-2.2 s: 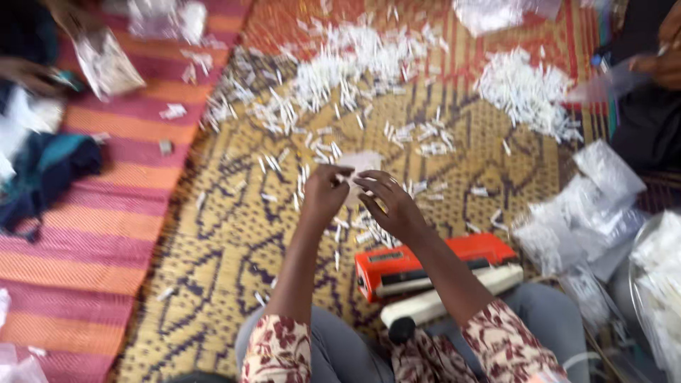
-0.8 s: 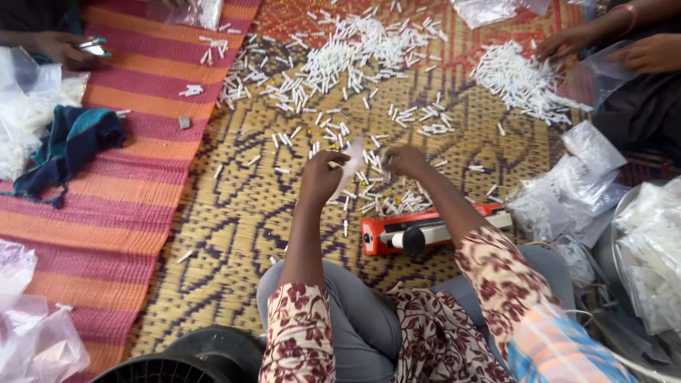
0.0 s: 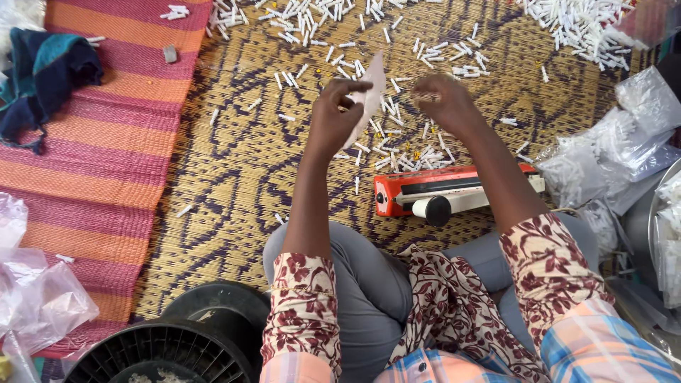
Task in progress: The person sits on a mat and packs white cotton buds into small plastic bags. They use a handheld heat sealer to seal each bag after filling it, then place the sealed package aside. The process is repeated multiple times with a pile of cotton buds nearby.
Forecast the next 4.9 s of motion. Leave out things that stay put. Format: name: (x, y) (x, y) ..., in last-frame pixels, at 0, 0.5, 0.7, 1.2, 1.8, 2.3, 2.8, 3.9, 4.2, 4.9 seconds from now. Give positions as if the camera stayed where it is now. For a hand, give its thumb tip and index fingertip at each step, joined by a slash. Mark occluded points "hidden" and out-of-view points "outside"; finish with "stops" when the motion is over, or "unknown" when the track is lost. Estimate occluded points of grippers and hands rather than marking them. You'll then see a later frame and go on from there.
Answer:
small clear plastic bag: (367, 101) (369, 86) (370, 90) (374, 87) (392, 129) (381, 122) (382, 104) (351, 73) (350, 85) (348, 81)
bunch of white cotton buds: hidden hidden hidden (399, 161) (416, 105) (386, 120) (388, 117) hidden hidden hidden
left hand: (359, 109)/(368, 90) (354, 111)/(367, 96) (360, 115)/(372, 98) (370, 114)/(382, 95) (390, 134)/(399, 121) (375, 122)/(380, 107) (380, 128)/(382, 112) (341, 87)/(348, 78) (343, 107)/(347, 95) (345, 100)/(347, 96)
right hand: (418, 108)/(418, 94) (418, 165)/(416, 133) (402, 153)/(405, 143) (398, 167)/(393, 152) (419, 98)/(416, 84) (398, 120)/(396, 110) (399, 103)/(389, 102) (411, 102)/(407, 97) (382, 137)/(380, 103) (389, 164)/(373, 143)

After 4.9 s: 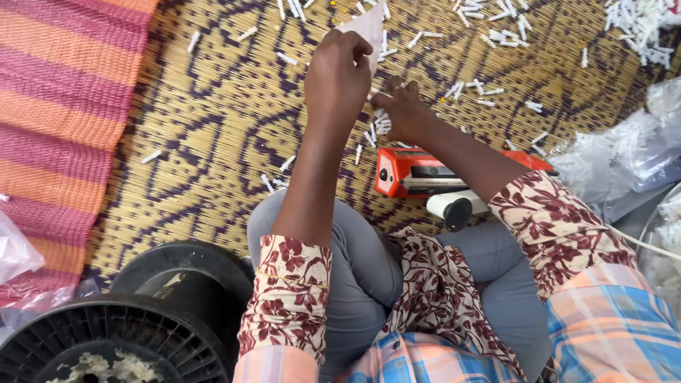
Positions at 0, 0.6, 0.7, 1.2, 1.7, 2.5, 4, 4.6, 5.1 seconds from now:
small clear plastic bag: (368, 34) (358, 63) (369, 62) (386, 64) (392, 63) (402, 48) (397, 75) (398, 118) (403, 115)
bunch of white cotton buds: (379, 98) (434, 47) (431, 55) (402, 92) hidden hidden hidden hidden hidden
left hand: (361, 58)/(364, 53) (382, 79)/(387, 81) (387, 90)/(393, 86) (394, 88)/(397, 83) (388, 78)/(393, 76) (386, 59)/(396, 50) (392, 84)/(397, 80) (398, 82)/(404, 77) (403, 96)/(412, 82)
right hand: (388, 135)/(374, 108) (427, 64)/(433, 51) (424, 71)/(433, 54) (401, 101)/(398, 89) (448, 62)/(433, 47) (411, 94)/(422, 107) (432, 86)/(437, 76) (415, 92)/(421, 77) (413, 86)/(421, 50)

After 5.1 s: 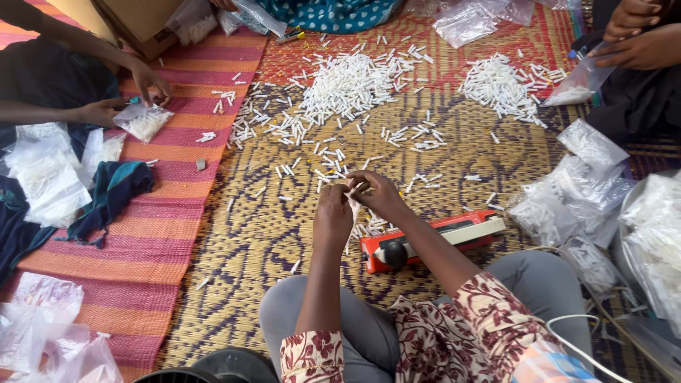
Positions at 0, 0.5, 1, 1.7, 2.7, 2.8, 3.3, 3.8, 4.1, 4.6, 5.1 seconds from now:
small clear plastic bag: (351, 213) (352, 215) (347, 194) (349, 198) (327, 201) (324, 197) (321, 199) (323, 193) (324, 186) (327, 186) (330, 190)
bunch of white cotton buds: hidden hidden hidden hidden hidden hidden (381, 225) (377, 181) (335, 182) (326, 170) hidden
left hand: (343, 201)/(345, 191) (340, 192)/(334, 182) (338, 195)/(339, 185) (335, 193)/(327, 175) (313, 193)/(307, 186) (309, 191)/(304, 187) (309, 189)/(305, 184) (317, 192)/(310, 182) (322, 189)/(315, 179) (327, 190)/(296, 166) (327, 187)/(291, 166)
right hand: (350, 194)/(348, 175) (349, 192)/(349, 181) (352, 196)/(348, 189) (352, 201)/(347, 196) (372, 197)/(372, 171) (365, 228)/(362, 204) (396, 234)/(377, 237) (372, 187)/(367, 181) (331, 192)/(327, 182) (328, 173)/(327, 167) (336, 190)/(331, 182)

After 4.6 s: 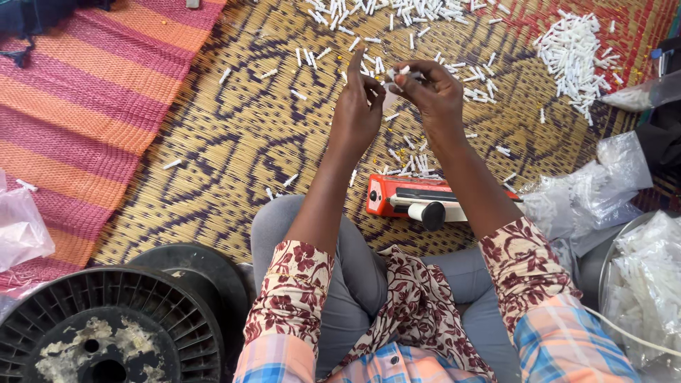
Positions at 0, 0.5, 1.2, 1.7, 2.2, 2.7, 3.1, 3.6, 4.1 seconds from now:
small clear plastic bag: (387, 94) (387, 101) (389, 104) (540, 136) (507, 265) (476, 287) (477, 279) (489, 315) (467, 327)
left hand: (380, 97)/(359, 47) (381, 93)/(353, 44) (356, 72)/(339, 51) (409, 145)/(382, 77) (448, 276)/(440, 263) (442, 320)/(462, 308) (427, 320)/(414, 273) (455, 327)/(478, 314) (448, 301)/(446, 299)
right hand: (401, 79)/(402, 69) (396, 104)/(396, 92) (403, 101)/(418, 96) (538, 167)/(566, 160) (572, 327)/(596, 273) (486, 313)/(495, 298) (493, 320)/(504, 304) (495, 328)/(505, 319) (500, 306)/(493, 299)

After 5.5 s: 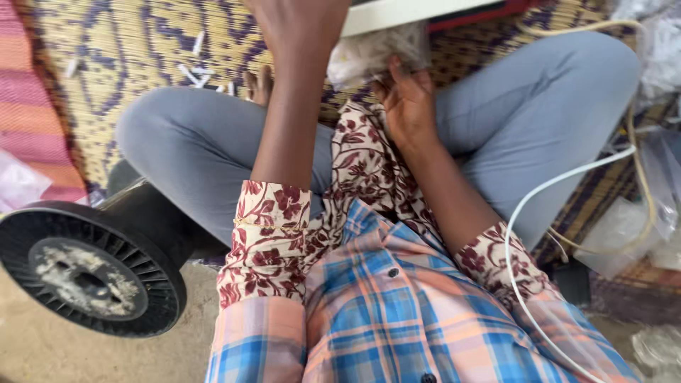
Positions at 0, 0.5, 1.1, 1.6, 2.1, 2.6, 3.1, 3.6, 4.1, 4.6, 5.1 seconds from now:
small clear plastic bag: (378, 55) (378, 63) (375, 71) (370, 68) (356, 66) (343, 63) (638, 40) hidden hidden hidden hidden
red and white heat sealer: hidden hidden (404, 30) (422, 23) (426, 4) (420, 7) (409, 36) (437, 19) outside (426, 35) (426, 35)
right hand: (395, 64)/(399, 53) (397, 71)/(402, 58) (397, 78)/(395, 67) (387, 77)/(390, 67) (369, 73)/(366, 66) (372, 65)/(367, 63) outside (576, 63)/(581, 58) outside (657, 55)/(665, 62) outside

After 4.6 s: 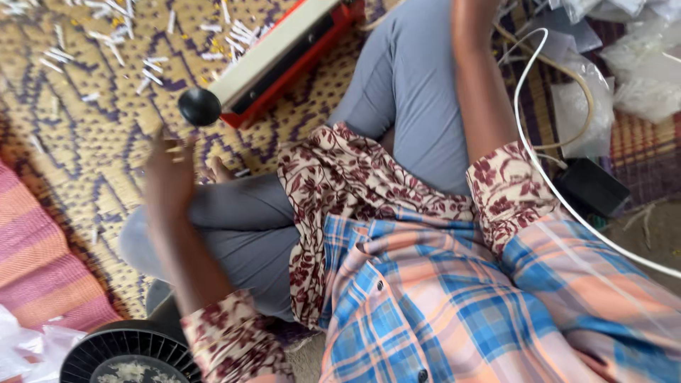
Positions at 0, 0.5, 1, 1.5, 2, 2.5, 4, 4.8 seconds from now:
small clear bag of cotton buds: hidden hidden hidden (389, 104) (345, 119) (281, 154) (298, 168) (302, 154)
left hand: (194, 144)/(171, 135) (165, 152)/(151, 151) (172, 161)/(159, 158) (251, 189)/(213, 165) (312, 162)/(281, 136) (266, 166)/(266, 166) (271, 160)/(261, 157) (283, 158)/(241, 138)
right hand: outside (594, 11)/outside (542, 9)/outside (458, 55)/(455, 49) (350, 106)/(344, 103) (345, 58)/(337, 58) (320, 160)/(304, 129) (313, 147)/(311, 138)

